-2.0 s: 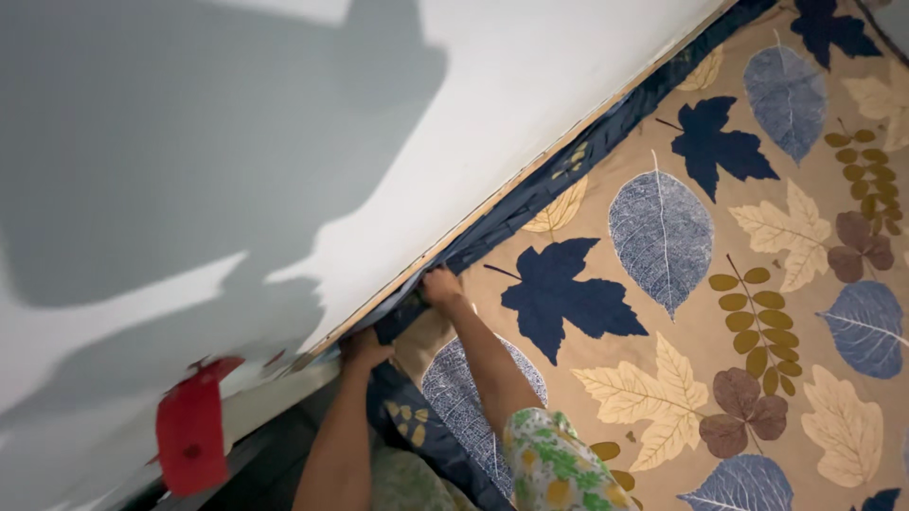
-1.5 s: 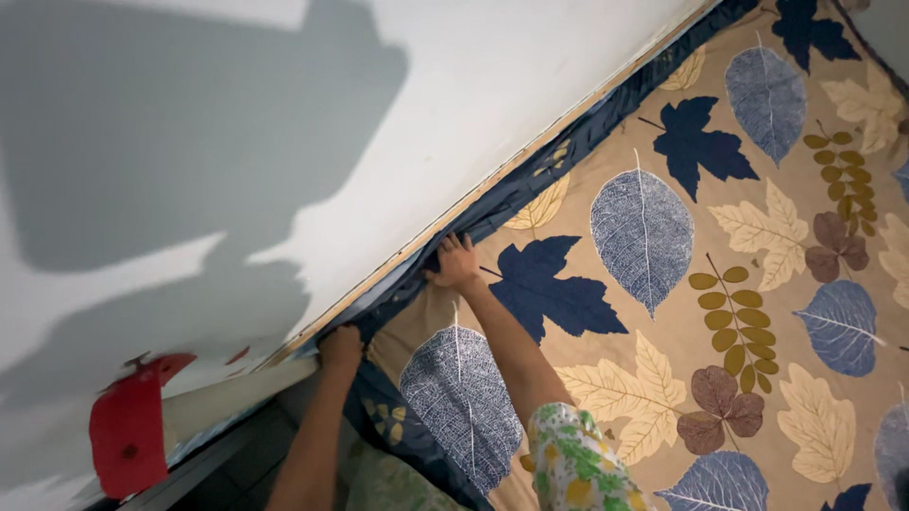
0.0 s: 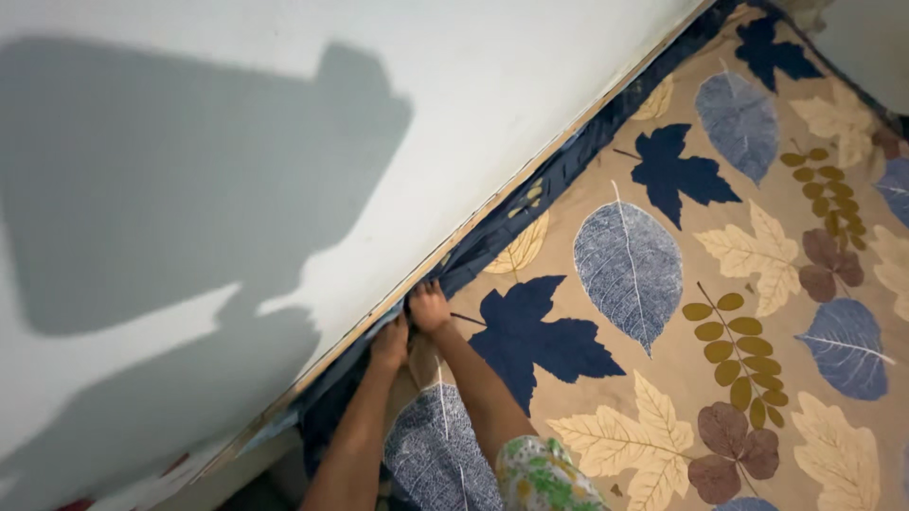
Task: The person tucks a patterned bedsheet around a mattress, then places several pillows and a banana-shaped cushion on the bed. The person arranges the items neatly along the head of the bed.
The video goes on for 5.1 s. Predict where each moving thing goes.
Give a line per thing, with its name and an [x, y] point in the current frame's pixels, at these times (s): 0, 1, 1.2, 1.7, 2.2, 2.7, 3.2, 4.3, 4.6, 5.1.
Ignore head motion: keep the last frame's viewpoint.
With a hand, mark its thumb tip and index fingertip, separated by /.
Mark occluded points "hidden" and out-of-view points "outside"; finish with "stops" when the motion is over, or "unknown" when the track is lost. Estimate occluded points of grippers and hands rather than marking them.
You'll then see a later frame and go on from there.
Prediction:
tan leaf-patterned bedsheet: [689, 305] [701, 305] [690, 317] [660, 345] [656, 348] [671, 368] [688, 380] [714, 467] [706, 452] [726, 475]
left hand: [399, 320]/[396, 290] [412, 323]/[408, 302] [394, 362]/[378, 337] [339, 392]/[311, 382] [329, 370]/[323, 365] [367, 416]/[313, 396] [363, 412]/[313, 381] outside outside/[405, 502] outside
right hand: [411, 300]/[412, 288] [442, 269]/[444, 256] [432, 275]/[441, 252] [343, 403]/[329, 381] [336, 399]/[324, 379] [386, 459]/[396, 411] [384, 461]/[388, 403] outside outside outside

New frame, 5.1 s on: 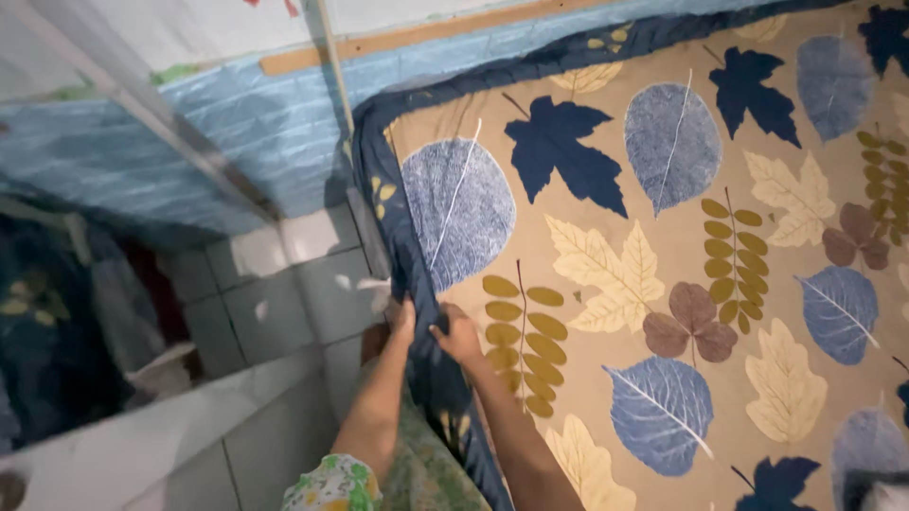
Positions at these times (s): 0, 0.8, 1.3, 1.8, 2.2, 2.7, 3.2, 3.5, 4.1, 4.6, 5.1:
tan leaf-patterned bedsheet: [682, 277] [673, 319] [691, 366] [686, 373] [692, 389] [704, 412] [727, 466] [733, 467] [724, 466] [733, 495] outside
left hand: [406, 283]/[396, 287] [418, 348]/[408, 341] [438, 403]/[436, 402] [424, 425]/[396, 444] [429, 442]/[425, 447] [476, 455]/[479, 438] outside outside outside outside outside
right hand: [430, 329]/[439, 313] [438, 382]/[440, 352] [480, 474]/[482, 443] [479, 466]/[474, 436] [479, 466]/[476, 439] [488, 496]/[490, 465] outside outside outside outside outside

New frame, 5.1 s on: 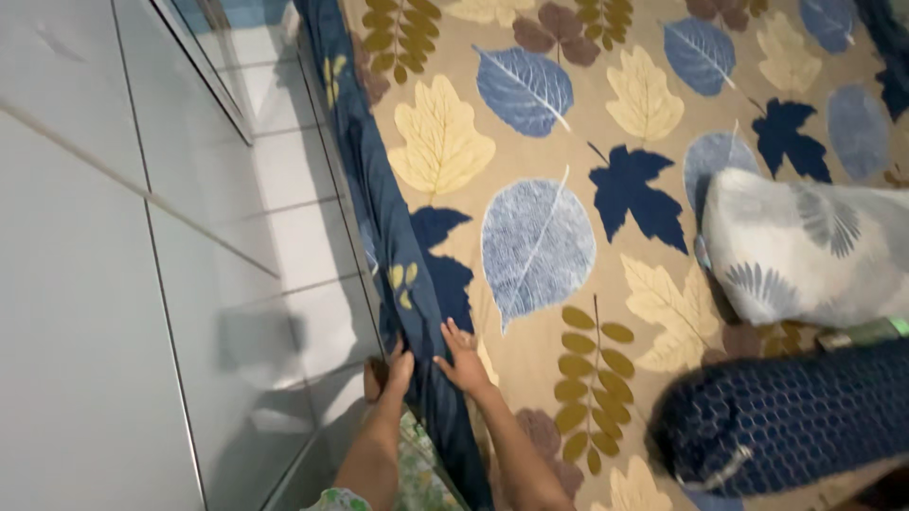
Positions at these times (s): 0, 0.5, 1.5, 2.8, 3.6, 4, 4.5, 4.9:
tan leaf-patterned bedsheet: [589, 156] [600, 202] [615, 258] [623, 375] [627, 392] [587, 407] [521, 237] [521, 237]
left hand: [409, 337]/[400, 324] [424, 349]/[436, 349] [446, 444]/[439, 430] outside outside outside outside outside
right hand: [432, 361]/[442, 321] [445, 410]/[450, 366] [470, 507]/[474, 456] outside outside outside outside outside

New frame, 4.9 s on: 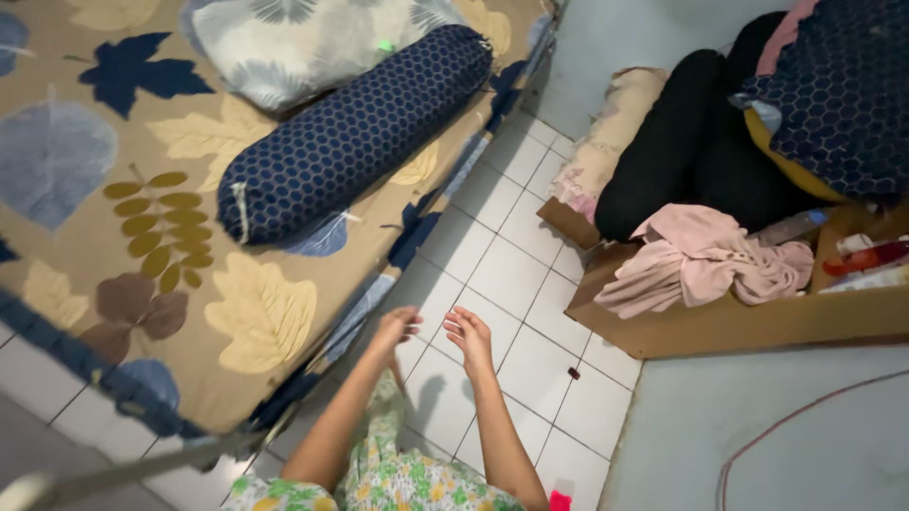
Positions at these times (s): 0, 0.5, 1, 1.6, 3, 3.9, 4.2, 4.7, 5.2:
baby bottle with green cap: [381, 51] [381, 51] [381, 51] [384, 38] [672, 179] [801, 240] [799, 236] [799, 236] hidden
left hand: [412, 307]/[419, 309] [431, 143]/[437, 147] [380, 100]/[382, 101] [374, 83]/[375, 86] [637, 189]/[645, 157] [716, 221]/[710, 208] [707, 224]/[703, 212] [653, 182]/[646, 168] [540, 76]/[531, 72]
right hand: [460, 316]/[455, 309] [480, 159]/[477, 158] [403, 42]/[409, 41] [372, 42]/[382, 34] [655, 187]/[664, 187] [775, 234]/[790, 247] [774, 243]/[785, 247] [665, 174]/[663, 171] [558, 102]/[555, 101]

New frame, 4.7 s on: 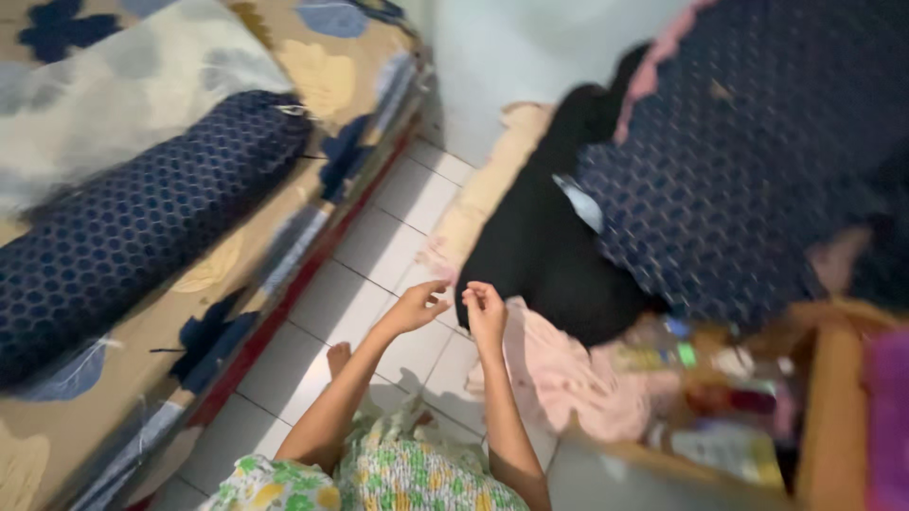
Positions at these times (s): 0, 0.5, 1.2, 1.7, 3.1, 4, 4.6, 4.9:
tan leaf-patterned bedsheet: [185, 277] [185, 277] [185, 277] outside outside outside outside outside
left hand: [448, 304]/[446, 282] [309, 169]/[306, 161] [326, 68]/[321, 65] [375, 16]/[372, 17] outside [365, 11]/[362, 13] [335, 5]/outside [360, 14]/[362, 16]
right hand: [468, 290]/[469, 285] [344, 197]/[345, 193] [364, 44]/[368, 37] [373, 1]/outside [366, 1]/outside [365, 12]/[363, 7] outside outside

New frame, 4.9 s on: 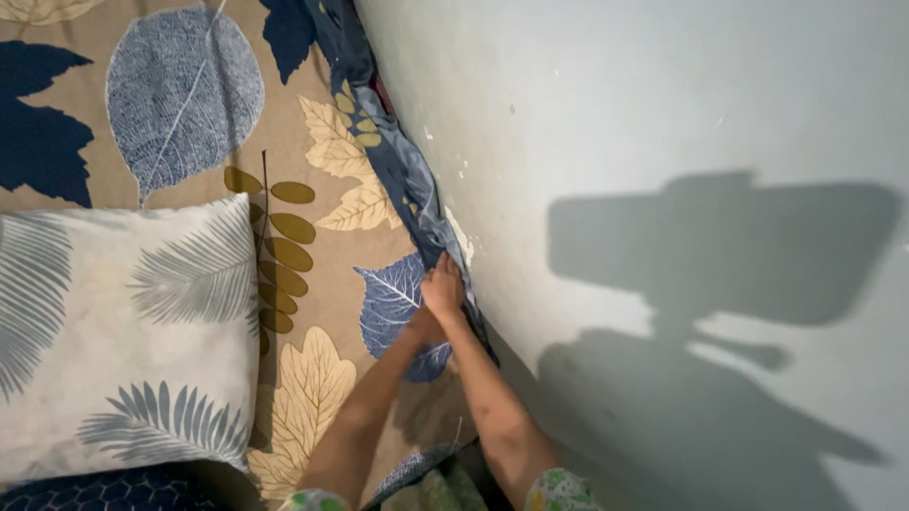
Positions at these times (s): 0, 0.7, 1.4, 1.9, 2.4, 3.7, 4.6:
tan leaf-patterned bedsheet: [263, 185] [229, 162] [178, 127] [168, 114] [165, 124] outside outside
white pillow with gray fern print: [99, 338] [99, 338] [99, 338] [99, 338] [99, 338] outside [124, 358]
left hand: [454, 312]/[457, 307] [436, 218]/[430, 201] [404, 213]/[406, 200] [385, 191]/[383, 185] [386, 139]/[377, 142] [63, 439]/[38, 444] outside
right hand: [429, 270]/[447, 250] [436, 261]/[439, 233] [346, 169]/[341, 148] [380, 137]/[388, 128] [391, 122]/[398, 133] [148, 343]/[224, 311] outside

